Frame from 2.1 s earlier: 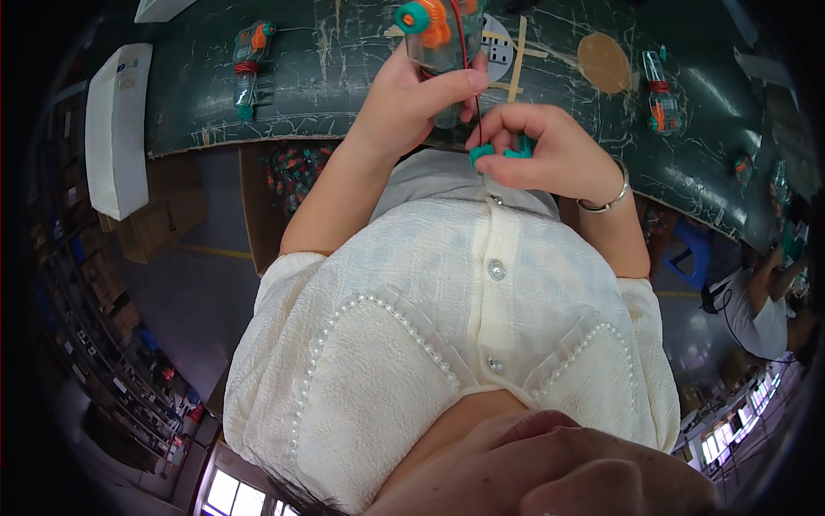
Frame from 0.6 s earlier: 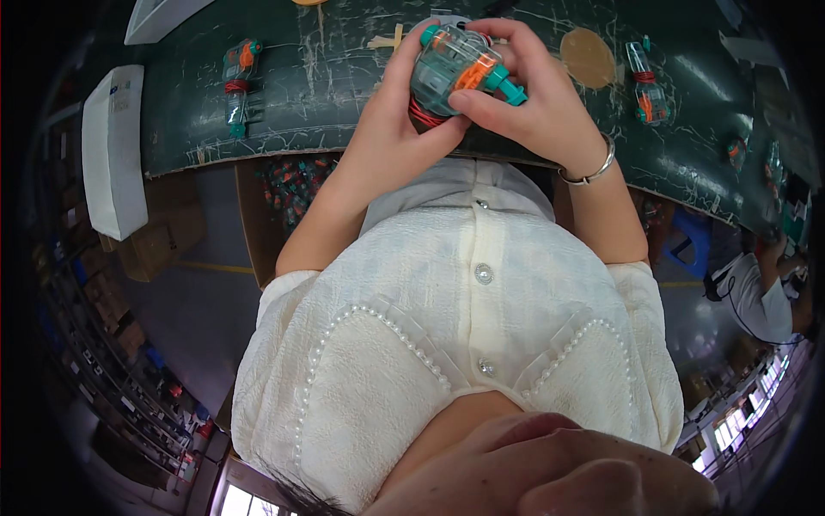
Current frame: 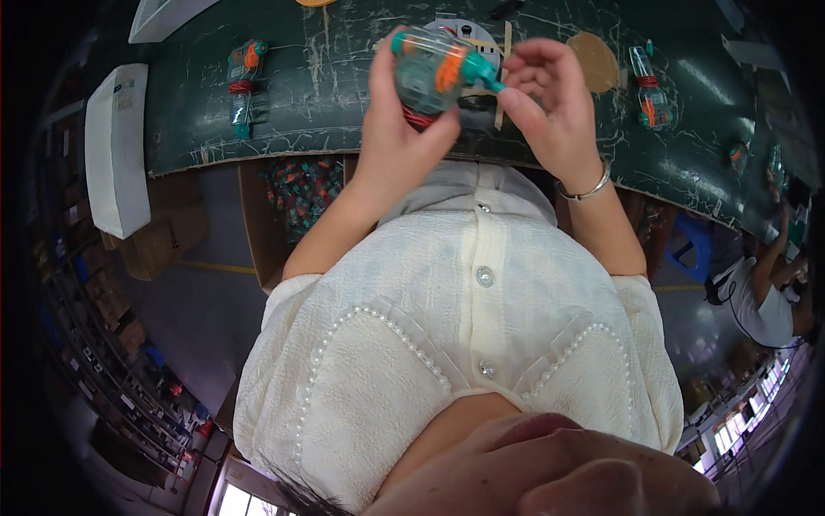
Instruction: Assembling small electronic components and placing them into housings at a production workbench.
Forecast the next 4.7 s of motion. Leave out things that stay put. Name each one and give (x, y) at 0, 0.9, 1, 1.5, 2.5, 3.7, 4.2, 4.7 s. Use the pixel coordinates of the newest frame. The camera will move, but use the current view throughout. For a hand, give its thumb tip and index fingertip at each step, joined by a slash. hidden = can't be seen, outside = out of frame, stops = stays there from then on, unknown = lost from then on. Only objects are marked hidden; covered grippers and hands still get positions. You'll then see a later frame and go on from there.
clear hand-crank generator with red wire: (428, 77) (427, 62) (431, 63) (408, 34) (230, 55) (266, 69) stops
clear hand-crank generator with red wire: (650, 90) (650, 90) (650, 90) (650, 90) (650, 90) (432, 32) (445, 38) (450, 52)
teal plastic crank handle: (487, 77) (470, 83) (499, 61) (471, 45) (659, 159) (590, 107) (546, 115) (544, 146)
left hand: (448, 117)/(408, 34) (438, 95)/(393, 21) (443, 100)/(405, 25) (446, 72)/outside (283, 56)/(228, 40) (472, 70)/(487, 30) (468, 55)/(489, 34) (474, 82)/(503, 54)
right hand: (497, 100)/(503, 55) (498, 94)/(507, 77) (521, 73)/(532, 55) (502, 79)/(500, 65) (666, 144)/(633, 138) (542, 102)/(526, 78) (510, 122)/(473, 136) (505, 175)/(472, 170)

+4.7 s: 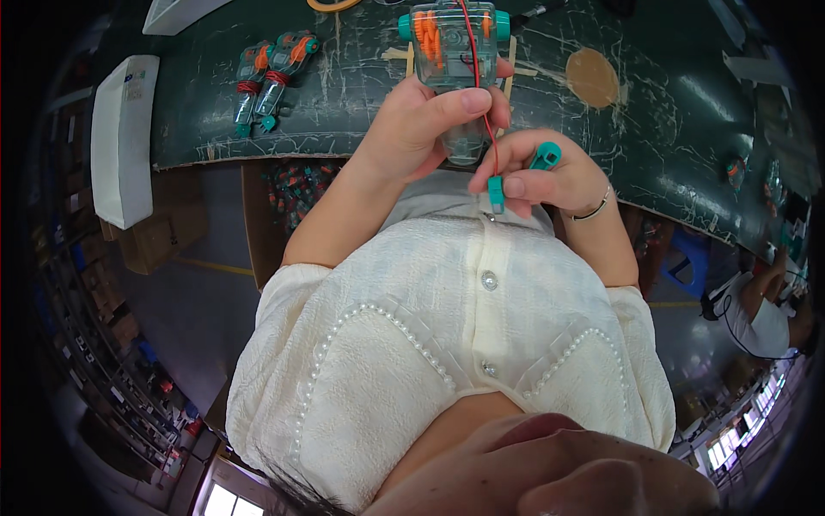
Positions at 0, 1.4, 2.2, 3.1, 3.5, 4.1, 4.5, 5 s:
clear hand-crank generator with red wire: (458, 64) (466, 78) (458, 79) (448, 70) (467, 82) (325, 56) (321, 62) (324, 51)
clear hand-crank generator with red wire: hidden hidden hidden hidden hidden (743, 173) (732, 164) (716, 149)
teal plastic crank handle: (544, 157) (518, 83) (520, 76) (503, 73) (521, 86) hidden hidden hidden
left hand: (479, 94)/(507, 68) (470, 123)/(445, 36) (452, 119)/(422, 39) (451, 105)/(416, 32) (475, 122)/(443, 37) (335, 84)/(337, 63) (314, 85)/(310, 76) (332, 69)/(307, 45)
right hand: (505, 184)/(473, 179) (512, 92)/(510, 42) (517, 117)/(525, 99) (510, 93)/(517, 66) (520, 99)/(514, 73) (646, 110)/(641, 86) (730, 178)/(736, 176) (717, 175)/(723, 152)

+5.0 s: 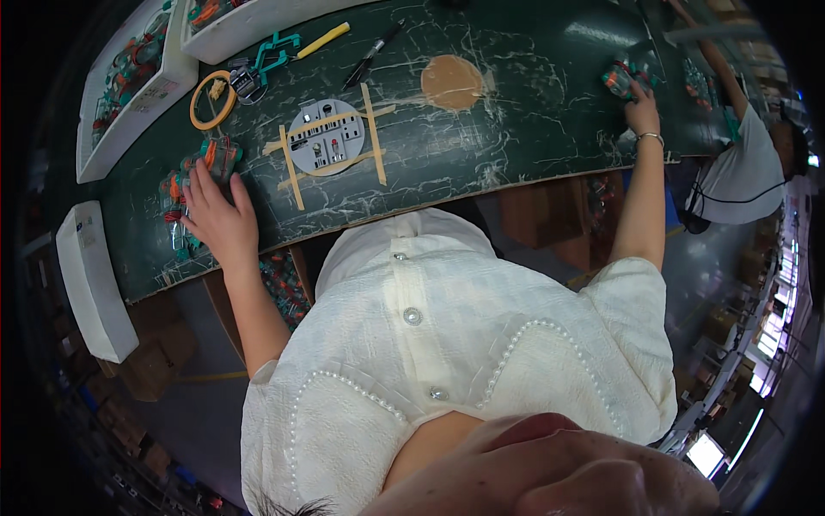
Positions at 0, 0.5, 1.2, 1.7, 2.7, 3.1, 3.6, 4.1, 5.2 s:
clear hand-crank generator with red wire: (219, 164) (211, 158) (188, 190) stops
clear hand-crank generator with red wire: (620, 81) (488, 78) (438, 92) (291, 133) (284, 146) (293, 142) (322, 156) (326, 154) (296, 145)
clear hand-crank generator with red wire: (642, 75) (519, 63) (436, 86) stops
teal plastic crank handle: hidden hidden hidden hidden (374, 143) (376, 148) (371, 133) (369, 135) (351, 122)
left hand: (232, 176)/(206, 163) (221, 176)/(195, 162) (347, 163)/(324, 119) (336, 149)/(337, 123) (302, 153)/(296, 131) (313, 164)/(288, 135) (348, 180)/(298, 135) (350, 184)/(307, 138) (328, 170)/(290, 128)
right hand: (633, 104)/(630, 80) (539, 92)/(542, 60) (465, 123)/(477, 73) (388, 162)/(365, 141) (357, 165)/(352, 155) (356, 157)/(351, 146) (340, 153)/(337, 101) (353, 150)/(345, 110) (369, 153)/(364, 132)

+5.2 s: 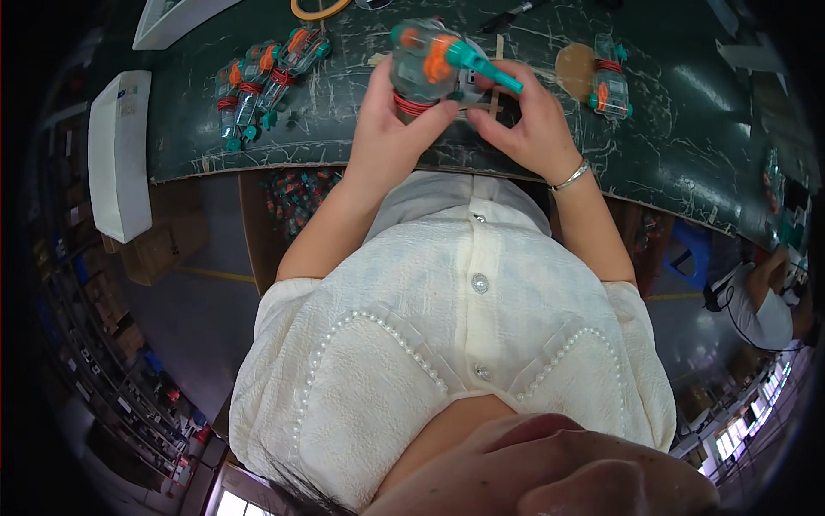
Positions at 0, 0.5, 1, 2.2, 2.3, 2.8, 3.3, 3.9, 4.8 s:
clear hand-crank generator with red wire: (425, 67) (402, 79) (324, 67) (315, 76) stops
clear hand-crank generator with red wire: (610, 80) (610, 80) (608, 74) (406, 51) (406, 60) (425, 68) (392, 56) (410, 62) (482, 102)
teal plastic crank handle: (486, 68) (539, 128) hidden (530, 126) (516, 143) (489, 156) (491, 91) (488, 100) hidden
left hand: (445, 106)/(414, 48) (408, 103)/(381, 64) (339, 92)/(307, 62) (456, 81)/(457, 63) (444, 83)/(449, 64) (450, 92)/(471, 70) (409, 68)/(416, 49) (437, 96)/(402, 52) (468, 143)/(449, 65)
right hand: (485, 106)/(487, 83) (524, 133)/(518, 128) (606, 91)/(638, 83) (494, 132)/(485, 115) (486, 153)/(474, 138) (476, 174)/(455, 167) (470, 97)/(466, 85) (471, 104)/(469, 85) (454, 98)/(504, 24)

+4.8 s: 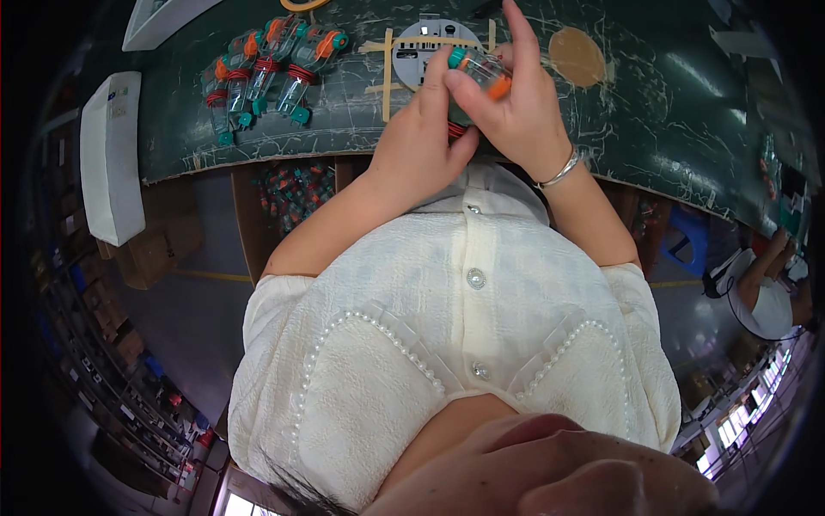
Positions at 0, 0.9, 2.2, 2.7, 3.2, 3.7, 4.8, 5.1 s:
clear hand-crank generator with red wire: (240, 68) (240, 68) (240, 68) (240, 68) (240, 68) (240, 68) (192, 70) (191, 68)
clear hand-crank generator with red wire: (271, 55) (271, 55) (271, 55) (271, 55) (271, 55) (271, 55) (220, 48) (213, 54)
clear hand-crank generator with red wire: (307, 64) (307, 64) (307, 64) (307, 64) (307, 64) (304, 54) (245, 45) (241, 44)
clear hand-crank generator with red wire: (477, 84) (437, 62) (408, 57) (449, 80) (335, 51) (347, 67) (266, 54) (303, 59)
clear hand-crank generator with red wire: (217, 95) (217, 95) (217, 95) (217, 95) (217, 95) (217, 95) (173, 113) (171, 107)
teal plastic crank handle: hidden (491, 69) (335, 50) (494, 115) (528, 135) (543, 71) stops
left hand: (463, 128)/(442, 49) (442, 97)/(399, 32) (379, 79)/(493, 41) (464, 118)/(446, 36) (373, 84)/(319, 40) (370, 93)/(322, 50) (297, 73)/(244, 41) (339, 71)/(278, 44)
right hand: (448, 81)/(497, 8) (492, 91)/(494, 72) (451, 126)/(453, 69) (510, 109)/(499, 85) (511, 119)/(504, 119) (663, 120)/(641, 79) (655, 511)/outside (664, 514)/outside

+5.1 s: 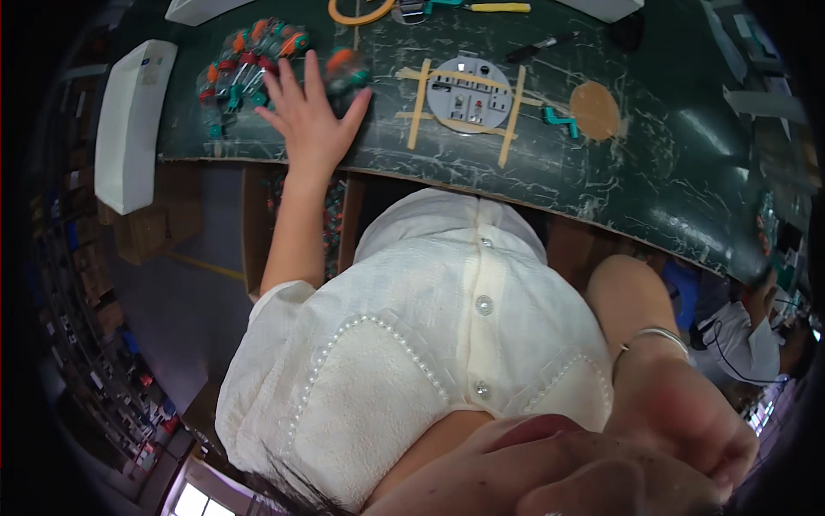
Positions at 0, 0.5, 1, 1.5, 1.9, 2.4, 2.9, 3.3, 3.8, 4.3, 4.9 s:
clear hand-crank generator with red wire: (343, 74) (323, 59) stops
left hand: (372, 92)/(320, 53) (337, 77)/(309, 55) (343, 74)/(310, 53) (341, 83)/(309, 60) (342, 81)/(308, 59) (348, 77)/(312, 57) unknown
right hand: outside (651, 511)/(676, 509) outside (664, 510)/(718, 499) (657, 509)/(679, 498) outside (634, 502)/(651, 499) (650, 404)/(660, 387) (582, 149)/(595, 134) (583, 150)/(596, 131) (601, 154)/(615, 136)

